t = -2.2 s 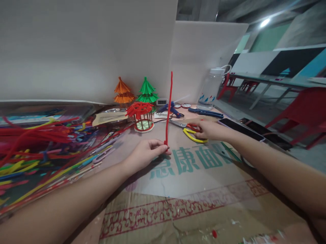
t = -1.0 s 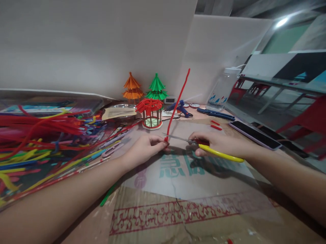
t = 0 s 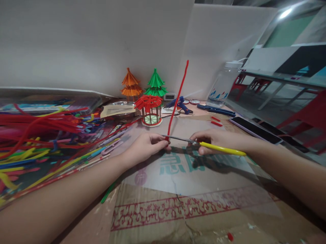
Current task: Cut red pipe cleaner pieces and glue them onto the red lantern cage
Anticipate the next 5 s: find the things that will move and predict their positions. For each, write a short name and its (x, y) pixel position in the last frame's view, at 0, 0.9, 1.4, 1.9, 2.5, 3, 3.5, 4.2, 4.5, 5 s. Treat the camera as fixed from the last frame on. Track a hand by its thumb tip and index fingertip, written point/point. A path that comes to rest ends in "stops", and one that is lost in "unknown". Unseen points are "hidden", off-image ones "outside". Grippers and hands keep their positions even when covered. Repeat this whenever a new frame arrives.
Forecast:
scissors with yellow and red handles: (200, 144) (200, 145) (200, 139) (190, 151) (186, 154) stops
long red pipe cleaner: (177, 100) (176, 114) (175, 117) (175, 117) (179, 103) (190, 90) (186, 87) (189, 98) (190, 95) (186, 94)
short red pipe cleaner piece: (167, 139) (166, 138) (158, 129) (158, 127) (159, 128) (166, 135) (163, 133) (161, 131) (163, 135) (164, 138)
left hand: (169, 143)/(170, 147) (169, 141)/(168, 147) (161, 132)/(161, 136) (160, 130)/(160, 128) (162, 131)/(161, 133) (167, 137)/(167, 140) (167, 136)/(163, 137) (167, 135)/(163, 133) (166, 133)/(166, 138) (166, 136)/(165, 139)
right hand: (195, 154)/(189, 146) (191, 156)/(192, 152) (192, 147)/(196, 144) (186, 139)/(185, 139) (172, 109)/(175, 117) (174, 108)/(176, 117) (169, 114)/(172, 119) (163, 128)/(164, 130) (164, 127)/(164, 132) (162, 131)/(165, 132)

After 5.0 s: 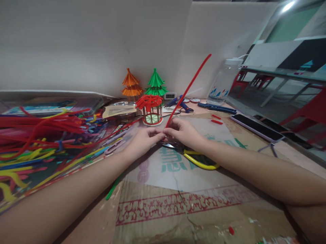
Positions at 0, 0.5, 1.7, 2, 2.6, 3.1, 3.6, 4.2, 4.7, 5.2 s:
scissors with yellow and red handles: (186, 153) (186, 153) (186, 153) (186, 153) (186, 153) (186, 153) (188, 149) (208, 133) (202, 142) (202, 142)
long red pipe cleaner: (185, 93) (173, 89) (172, 84) (172, 84) (170, 83) (161, 106) (160, 100) (164, 96) (172, 92) (174, 91)
left hand: (167, 134)/(167, 138) (167, 135)/(166, 139) (168, 136)/(167, 138) (167, 136)/(168, 139) (167, 137)/(168, 140) (168, 136)/(166, 140) (167, 135)/(164, 139) (169, 136)/(166, 141) (169, 140)/(167, 145) (170, 141)/(168, 146)
right hand: (163, 130)/(166, 131) (164, 127)/(168, 130) (164, 128)/(168, 131) (164, 128)/(167, 131) (163, 129)/(166, 132) (172, 131)/(172, 131) (201, 153)/(180, 144) (204, 143)/(197, 132) (199, 151)/(193, 143) (199, 152)/(193, 145)

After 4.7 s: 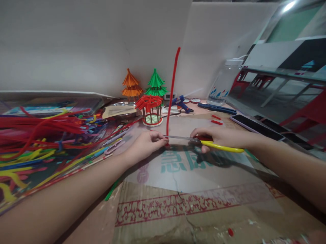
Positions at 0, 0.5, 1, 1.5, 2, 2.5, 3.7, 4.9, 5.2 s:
scissors with yellow and red handles: (202, 142) (202, 142) (202, 142) (203, 142) (203, 142) (203, 144) (194, 156) stops
long red pipe cleaner: (172, 93) (174, 91) (172, 90) (171, 95) (172, 98) (176, 110) (170, 133) (174, 100) (166, 100)
short red pipe cleaner piece: (167, 139) (167, 139) (167, 140) (167, 139) (167, 139) (167, 138) (161, 129) (165, 133) (166, 135)
left hand: (168, 140)/(167, 146) (169, 141)/(168, 146) (169, 142)/(167, 146) (169, 142)/(167, 146) (169, 141)/(167, 146) (170, 141)/(167, 145) (163, 131)/(162, 132) (168, 136)/(168, 140) (168, 138)/(169, 142)
right hand: (198, 152)/(192, 144) (198, 152)/(192, 145) (197, 153)/(193, 146) (199, 153)/(195, 147) (197, 153)/(195, 149) (195, 154)/(194, 150) (173, 132)/(169, 133) (167, 131)/(167, 129) (166, 134)/(167, 134)

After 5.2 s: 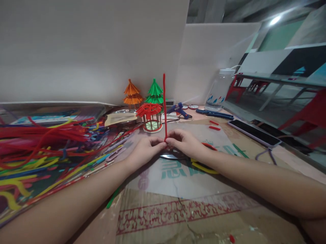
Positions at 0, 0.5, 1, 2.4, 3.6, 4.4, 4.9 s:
long red pipe cleaner: (165, 108) (171, 110) (170, 107) (173, 108) (166, 110) (169, 111) (170, 107)

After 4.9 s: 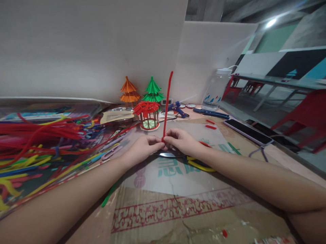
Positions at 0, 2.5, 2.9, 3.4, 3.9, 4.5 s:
scissors with yellow and red handles: (190, 159) hidden (195, 144) stops
long red pipe cleaner: (167, 106) (163, 108) (166, 108) (167, 106) (168, 107) (162, 112)

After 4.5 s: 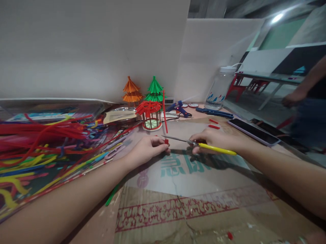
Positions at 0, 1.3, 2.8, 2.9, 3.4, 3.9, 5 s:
scissors with yellow and red handles: (199, 144) (187, 162) stops
long red pipe cleaner: (165, 112) (162, 141) (170, 109) (170, 109) (169, 111) (170, 112) (164, 111)
short red pipe cleaner piece: (167, 142) (157, 132) (164, 137) (163, 137) (164, 137) (164, 139) (164, 140)
left hand: (170, 146)/(169, 151) (160, 135)/(160, 130) (165, 140)/(167, 142) (165, 140)/(166, 143) (166, 139)/(166, 144) (165, 139)/(166, 144) (165, 142)/(166, 145)
right hand: (191, 152)/(193, 152) (166, 135)/(162, 135) (163, 135)/(166, 136) (163, 135)/(166, 136) (163, 136)/(166, 136) (163, 135)/(167, 136) (160, 137)/(164, 138)

